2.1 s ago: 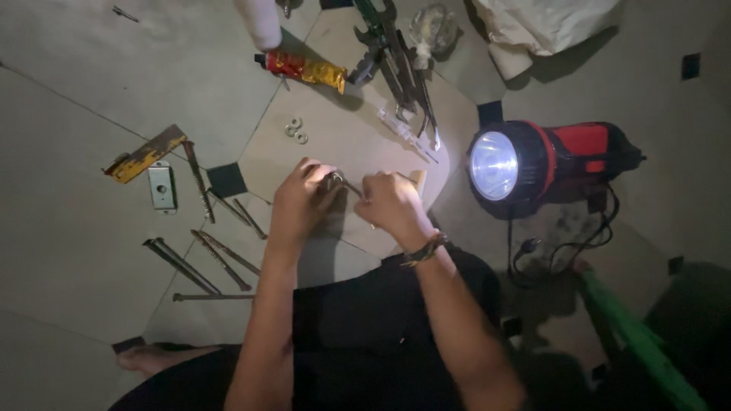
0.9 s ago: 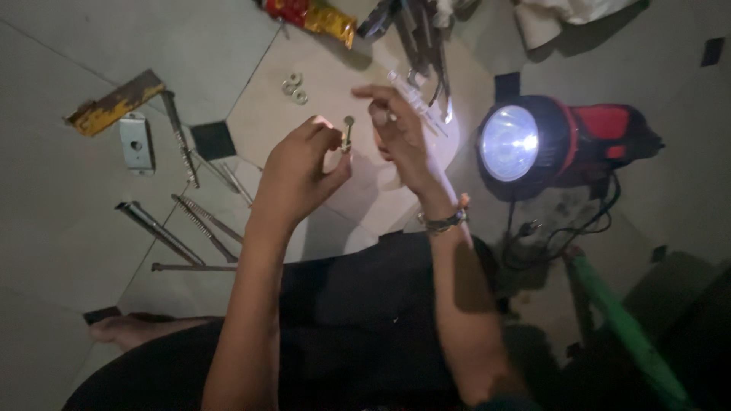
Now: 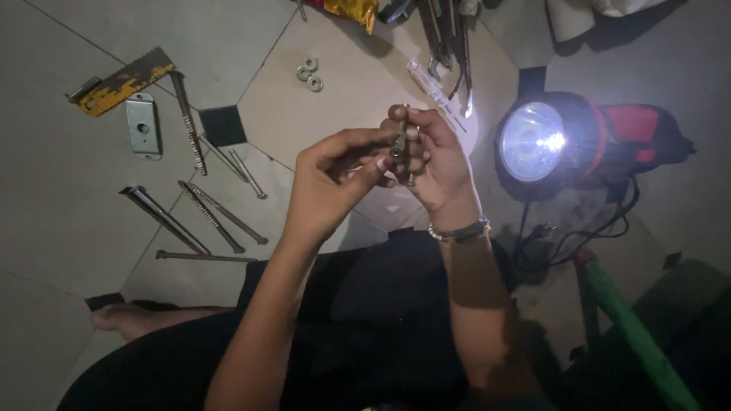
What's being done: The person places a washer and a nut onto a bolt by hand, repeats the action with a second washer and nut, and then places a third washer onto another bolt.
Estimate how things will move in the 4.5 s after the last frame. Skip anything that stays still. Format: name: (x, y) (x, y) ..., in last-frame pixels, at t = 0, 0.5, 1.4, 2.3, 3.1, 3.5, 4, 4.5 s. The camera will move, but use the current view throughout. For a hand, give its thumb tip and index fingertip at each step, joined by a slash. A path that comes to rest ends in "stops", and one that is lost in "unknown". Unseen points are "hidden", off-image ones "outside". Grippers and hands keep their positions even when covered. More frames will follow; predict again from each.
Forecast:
long bolt with hex nuts: (401, 137) (401, 149) (398, 150) (403, 154) (407, 146) (409, 127) (353, 137) (348, 138)
slim silver bolt: (411, 166) hidden hidden hidden (435, 126) (424, 156) hidden hidden
left hand: (382, 162)/(387, 135) (388, 179)/(400, 139) (385, 176)/(400, 145) (390, 176)/(405, 142) (389, 175)/(404, 142) (347, 144)/(358, 101) (314, 149)/(329, 127) (343, 150)/(339, 130)
right hand: (416, 112)/(404, 115) (424, 115)/(405, 124) (426, 121)/(406, 103) (431, 121)/(423, 117) (421, 127)/(409, 116) (428, 111)/(424, 108) (361, 150)/(352, 136) (352, 151)/(347, 132)

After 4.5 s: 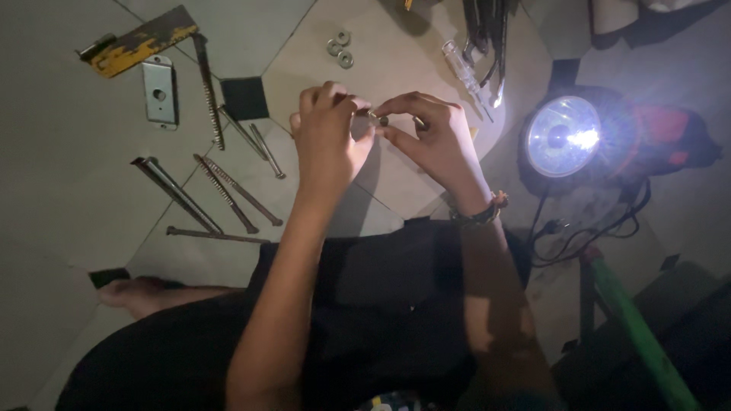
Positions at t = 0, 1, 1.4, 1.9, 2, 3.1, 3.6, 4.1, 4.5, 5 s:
long bolt with hex nuts: (378, 116) (387, 121) (389, 121) (388, 115) (388, 120) (426, 98) (434, 103) (434, 101) (434, 107) (438, 110)
left hand: (369, 129)/(367, 107) (363, 126)/(366, 114) (368, 123)/(367, 116) (375, 129)/(368, 116) (377, 128)/(370, 117) (394, 120)/(386, 103) (408, 128)/(399, 108) (403, 122)/(398, 102) (404, 125)/(399, 106) (408, 128)/(401, 115)
right hand: (383, 131)/(379, 110) (386, 132)/(382, 111) (375, 133)/(381, 112) (381, 124)/(379, 105) (382, 124)/(379, 105) (412, 107)/(403, 99) (428, 111)/(416, 105) (426, 106)/(413, 100) (418, 123)/(420, 102) (421, 127)/(416, 107)

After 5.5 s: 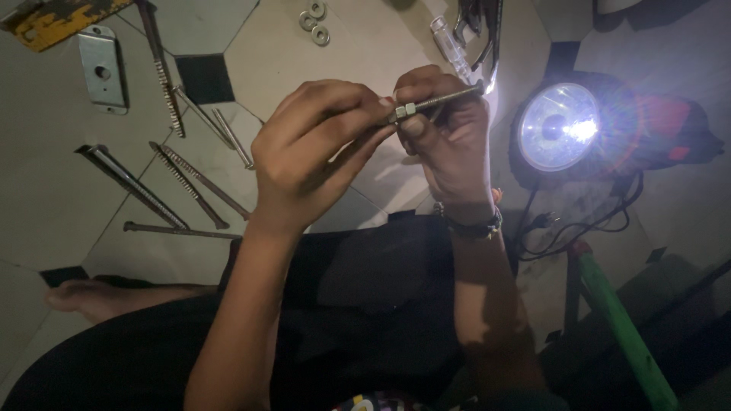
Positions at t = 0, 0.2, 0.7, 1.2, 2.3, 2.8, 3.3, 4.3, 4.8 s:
long bolt with hex nuts: (434, 103) (437, 106) (429, 108) (428, 107) (361, 122) (359, 111) (368, 118) hidden hidden
slim silver bolt: (435, 119) (435, 119) (436, 119) (439, 120) hidden (451, 66) (420, 118) (390, 134) (395, 137)
left hand: (395, 128)/(383, 113) (393, 132)/(385, 113) (388, 127)/(381, 111) (392, 130)/(388, 113) (338, 133)/(339, 116) (334, 133)/(345, 99) (365, 137)/(365, 114) (364, 130)/(358, 123) (362, 130)/(357, 123)
right hand: (407, 120)/(404, 97) (409, 123)/(408, 99) (407, 125)/(407, 102) (404, 124)/(410, 102) (362, 124)/(352, 105) (434, 79)/(426, 26) (429, 133)/(425, 111) (385, 154)/(393, 144) (385, 158)/(394, 134)

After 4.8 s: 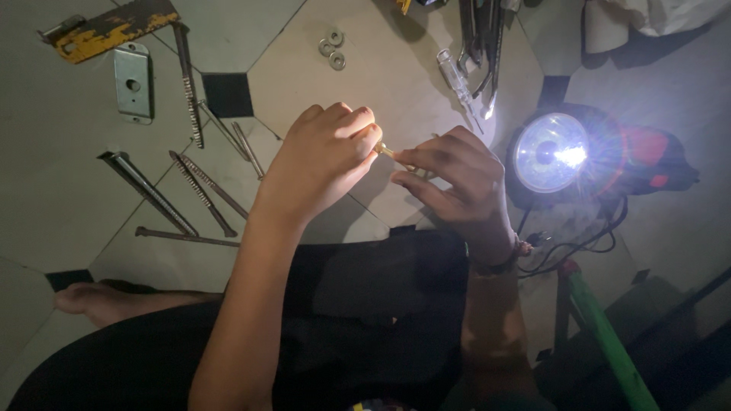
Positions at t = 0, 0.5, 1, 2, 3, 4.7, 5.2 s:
slim silver bolt: (400, 160) (399, 160) (397, 160) (395, 163) (419, 155) stops
left hand: (369, 152)/(365, 146) (365, 152)/(365, 145) (368, 152)/(370, 145) (378, 163)/(381, 132) (309, 193)/(297, 187) unknown
right hand: (392, 178)/(401, 157) (392, 175)/(396, 162) (387, 180)/(391, 153) (381, 200)/(394, 135) (623, 162)/(590, 130) unknown

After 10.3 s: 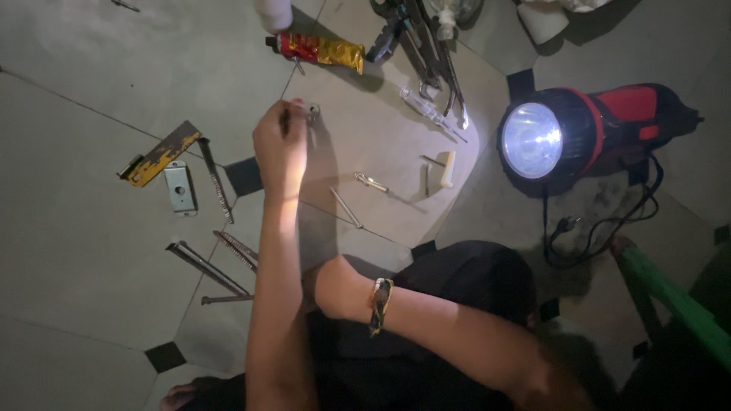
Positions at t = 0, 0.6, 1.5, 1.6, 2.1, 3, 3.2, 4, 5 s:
left hand: (298, 104)/(302, 117) (312, 117)/(302, 106) (275, 109)/(286, 100) (286, 107)/(298, 99) (310, 113)/(303, 100) (258, 109)/(245, 108) (113, 202)/(129, 202) (174, 280)/(203, 272) (241, 245)/(231, 205)
right hand: (327, 297)/(325, 291) (326, 298)/(325, 296) (321, 301)/(323, 299) (321, 302)/(323, 299) (322, 302)/(323, 297) (297, 277)/(284, 260) (276, 204)/(273, 195) (288, 213)/(290, 210) (282, 282)/(270, 277)

